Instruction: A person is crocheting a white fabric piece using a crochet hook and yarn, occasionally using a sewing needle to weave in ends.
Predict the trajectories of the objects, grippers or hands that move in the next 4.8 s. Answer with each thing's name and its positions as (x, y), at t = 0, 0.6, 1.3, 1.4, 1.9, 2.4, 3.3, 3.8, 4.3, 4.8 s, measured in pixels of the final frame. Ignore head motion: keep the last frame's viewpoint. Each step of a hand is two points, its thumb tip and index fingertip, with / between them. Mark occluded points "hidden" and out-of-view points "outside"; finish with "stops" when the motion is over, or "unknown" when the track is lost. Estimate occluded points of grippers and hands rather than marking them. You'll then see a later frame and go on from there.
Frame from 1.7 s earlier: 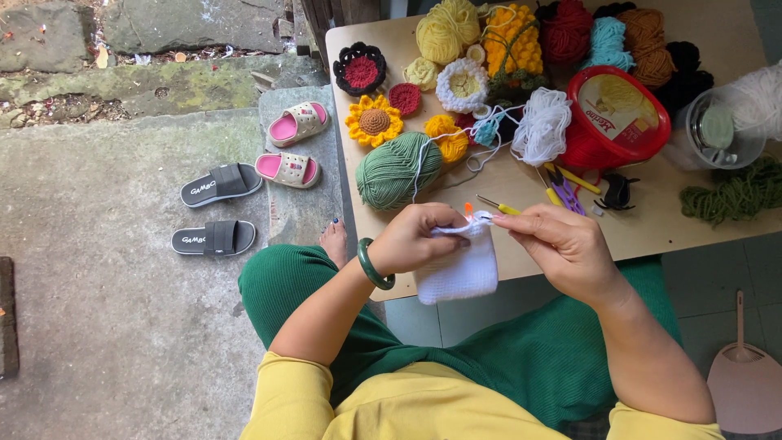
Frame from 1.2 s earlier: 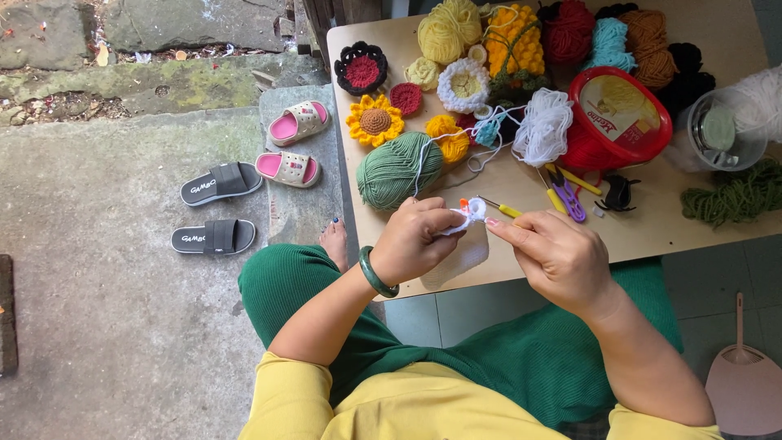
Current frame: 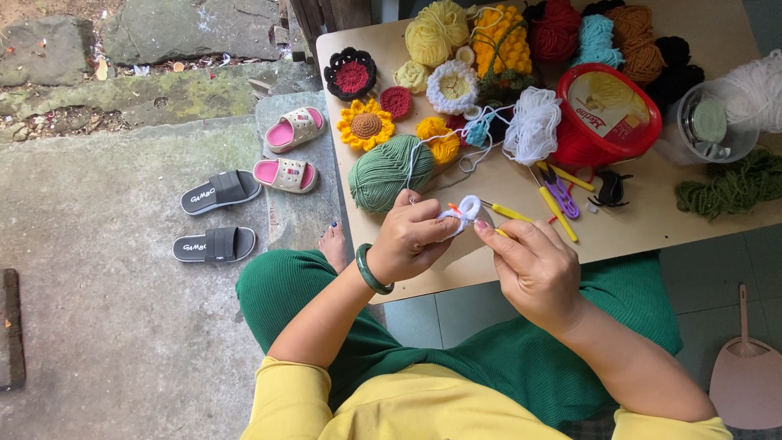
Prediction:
white crocheted fabric piece: (462, 216) (466, 221) (470, 221) (468, 221) (467, 220) (478, 218) (469, 245) (464, 265) (470, 258) (481, 229)
yellow-handled crochet hook: (502, 233) (518, 257) (522, 256) (520, 257) (514, 260) (516, 252) (521, 238) (514, 247) (515, 237) (517, 238)
orange stitch marker: (455, 209) (456, 214) (460, 216) (457, 216) (456, 216) (472, 207) (488, 224) (479, 236) (485, 224) (484, 216)
left hand: (455, 231)/(462, 228) (449, 231)/(458, 234) (454, 230)/(462, 235) (453, 231)/(463, 235) (454, 231)/(458, 235) (469, 231)/(477, 230) (453, 242)/(461, 225) (470, 243)/(479, 215) (460, 231)/(458, 241) (493, 238)/(490, 201)
right hand: (496, 239)/(479, 231) (487, 239)/(475, 236) (488, 241)/(476, 237) (490, 239)/(479, 233) (483, 240)/(476, 235) (493, 233)/(485, 220) (509, 239)/(502, 221) (505, 249)/(494, 233) (510, 237)/(497, 221) (507, 238)/(498, 211)

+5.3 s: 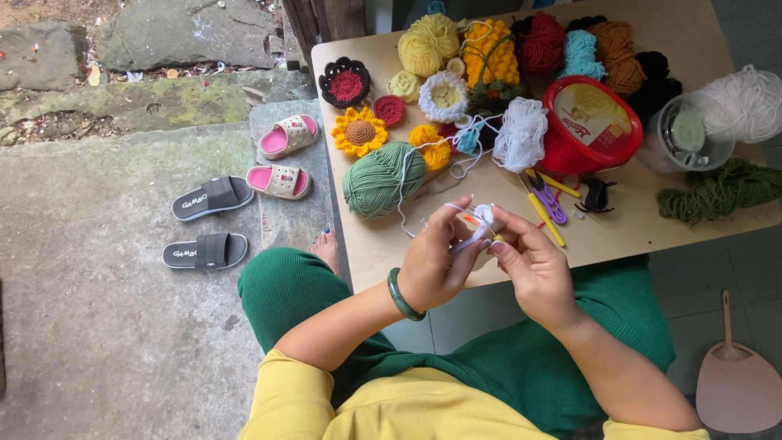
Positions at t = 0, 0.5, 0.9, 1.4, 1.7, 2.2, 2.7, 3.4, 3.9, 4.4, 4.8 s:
white crocheted fabric piece: (477, 229) (457, 226) (467, 220) (467, 213) (488, 209) (484, 206) (492, 210) (496, 212) (486, 217) (499, 209) (491, 207)
yellow-handled crochet hook: (497, 238) (500, 243) (512, 259) (505, 250) (512, 234) (506, 225) (508, 222) (505, 226) (509, 229) (507, 227) (501, 223)
orange stitch marker: (469, 220) (473, 228) (476, 252) (477, 234) (477, 223) (476, 205) (481, 199) (481, 205) (478, 207) (483, 213) hidden
left hand: (479, 241)/(463, 200) (475, 241)/(488, 233) (475, 253)/(496, 294) (482, 238)/(503, 274) (471, 222)/(487, 206) (477, 216)/(484, 183) (490, 224)/(479, 178) (486, 230)/(460, 175) (475, 228)/(465, 181) (489, 230)/(469, 188) (480, 222)/(483, 198)
right hand: (495, 246)/(490, 212) (500, 248)/(510, 204) (496, 264)/(534, 220) (494, 257)/(525, 213) (500, 235)/(506, 216) (499, 225)/(493, 209) (510, 227)/(510, 215) (505, 233)/(508, 226) (507, 235)/(513, 228) (507, 235)/(511, 227) (505, 231)/(505, 213)

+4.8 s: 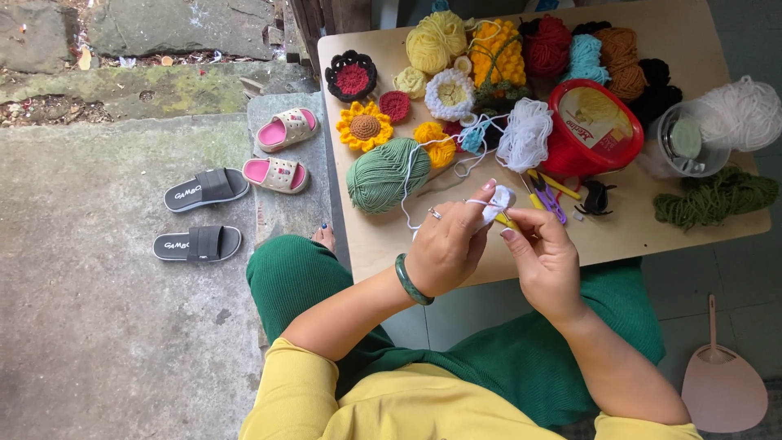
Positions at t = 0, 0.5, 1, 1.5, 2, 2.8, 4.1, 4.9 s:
white crocheted fabric piece: (497, 204) (500, 197) (495, 198) (502, 199) (505, 203) (472, 245) (459, 271) (458, 267)
yellow-handled crochet hook: (506, 221) (511, 225) (509, 225) (507, 225) (505, 229) (507, 221) hidden (519, 254)
left hand: (487, 219)/(493, 195) (489, 219)/(513, 201) (484, 219)/(512, 202) (487, 219)/(506, 192) (484, 229)/(502, 202) (473, 234)/(453, 160) (459, 249)/(483, 192) (457, 247)/(479, 196)
right hand: (510, 229)/(510, 211) (518, 229)/(508, 214) (519, 236)/(503, 217) (512, 233)/(501, 209) (507, 236)/(502, 217) (502, 240)/(498, 220) (522, 264)/(487, 242) (518, 263)/(490, 246)

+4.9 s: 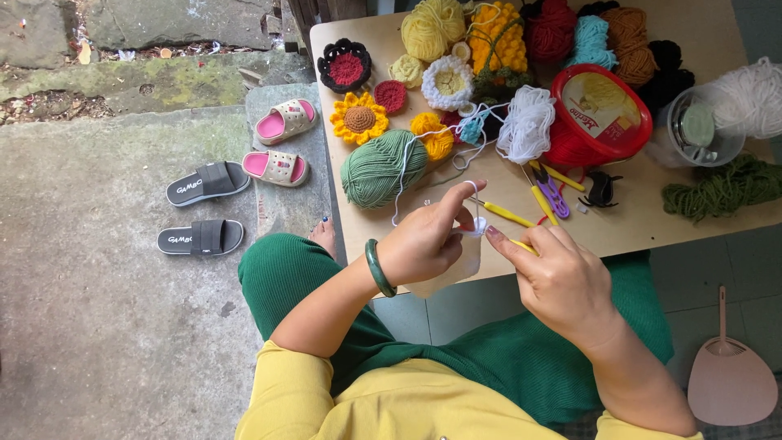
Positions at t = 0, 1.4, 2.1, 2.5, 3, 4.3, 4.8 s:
white crocheted fabric piece: (457, 259) (461, 254) (496, 201) (479, 263) (478, 284) (443, 295) (474, 282)
yellow-handled crochet hook: (520, 246) (503, 245) (510, 243) (519, 234) (528, 245) (509, 258) (522, 261)
orange stitch marker: hidden hidden hidden (482, 219) (475, 233) (463, 247) (479, 241)
left hand: (456, 239)/(478, 186) (457, 238)/(482, 191) (487, 232)/(508, 215) (492, 239)/(483, 159) (487, 253)/(489, 171) (467, 265)/(507, 204) (485, 260)/(518, 202)
right hand: (519, 255)/(490, 238) (505, 251)/(482, 226) (513, 234)/(503, 206) (518, 238)/(503, 219) (515, 243)/(515, 232) (518, 259)/(520, 263) (492, 268)/(501, 231)

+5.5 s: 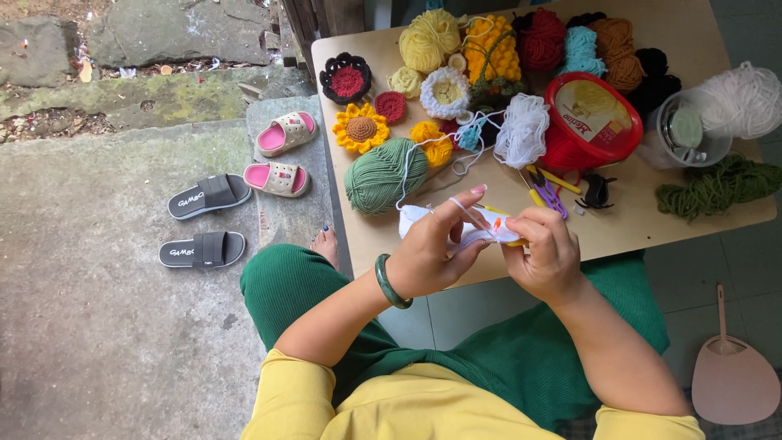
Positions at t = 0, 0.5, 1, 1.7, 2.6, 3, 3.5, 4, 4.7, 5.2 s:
white crocheted fabric piece: (464, 227) (454, 221) (437, 298) (449, 225) (474, 231) (477, 223) (480, 208) (478, 212) (484, 226) (454, 249)
yellow-handled crochet hook: (516, 242) (523, 231) (507, 252) (498, 251) (492, 242) (489, 236) (489, 227) (493, 225) (500, 233) (514, 236)
orange stitch marker: (497, 225) (498, 218) (477, 246) (469, 237) hidden hidden hidden hidden hidden hidden
left hand: (484, 249)/(478, 193) (467, 275)/(489, 256) (443, 209)/(441, 166) (413, 221)/(419, 220) (465, 226)/(458, 232) (470, 220)/(466, 228) (474, 209)/(468, 218) (470, 203)/(467, 210) (477, 224)/(473, 228) (450, 212)/(437, 212)
right hand: (503, 228)/(508, 219) (502, 215)/(504, 209) (476, 267)/(477, 247) (489, 239)/(478, 236) (480, 237)/(480, 219) (478, 230)/(480, 215) (477, 217)/(481, 209) (477, 222)/(486, 202) (485, 228)/(493, 209) (490, 234)/(501, 226)

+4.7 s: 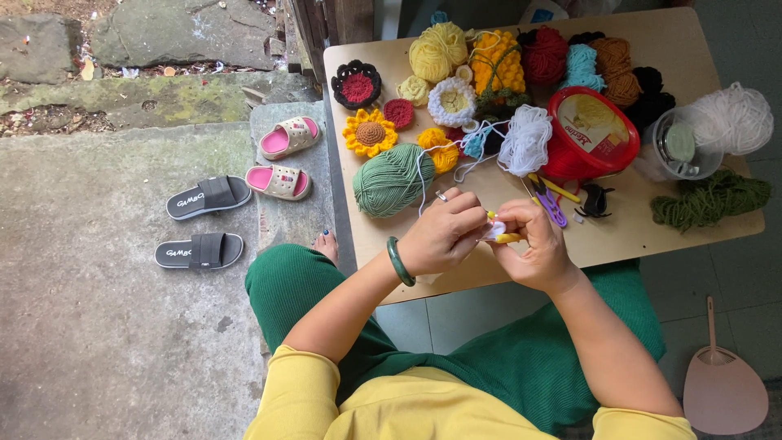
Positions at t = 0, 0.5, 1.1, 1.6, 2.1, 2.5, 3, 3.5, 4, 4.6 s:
white crocheted fabric piece: (491, 231) (460, 253) (496, 234) (451, 220) (434, 214) (454, 203) (454, 242) (464, 225) (467, 239) (463, 215)
yellow-handled crochet hook: (506, 238) (519, 242) (523, 238) (513, 234) (504, 223) (507, 217) (502, 221) (500, 215) (502, 222) (489, 225)
left hand: (484, 229)/(480, 233) (456, 218)/(443, 217) (480, 242)/(480, 240) (474, 242)/(475, 237) (465, 228)/(467, 224) (461, 213)/(468, 205) (455, 213)/(460, 215) (438, 216)/(456, 197) (471, 230)/(469, 187) (465, 223)/(485, 218)
right hand: (491, 233)/(500, 215) (495, 240)/(507, 232) (500, 233)/(505, 228) (492, 229)/(499, 226) (481, 221)/(487, 218) (479, 214)/(493, 185) (479, 232)/(471, 182) (481, 223)/(478, 177) (480, 231)/(491, 190) (487, 229)/(481, 219)

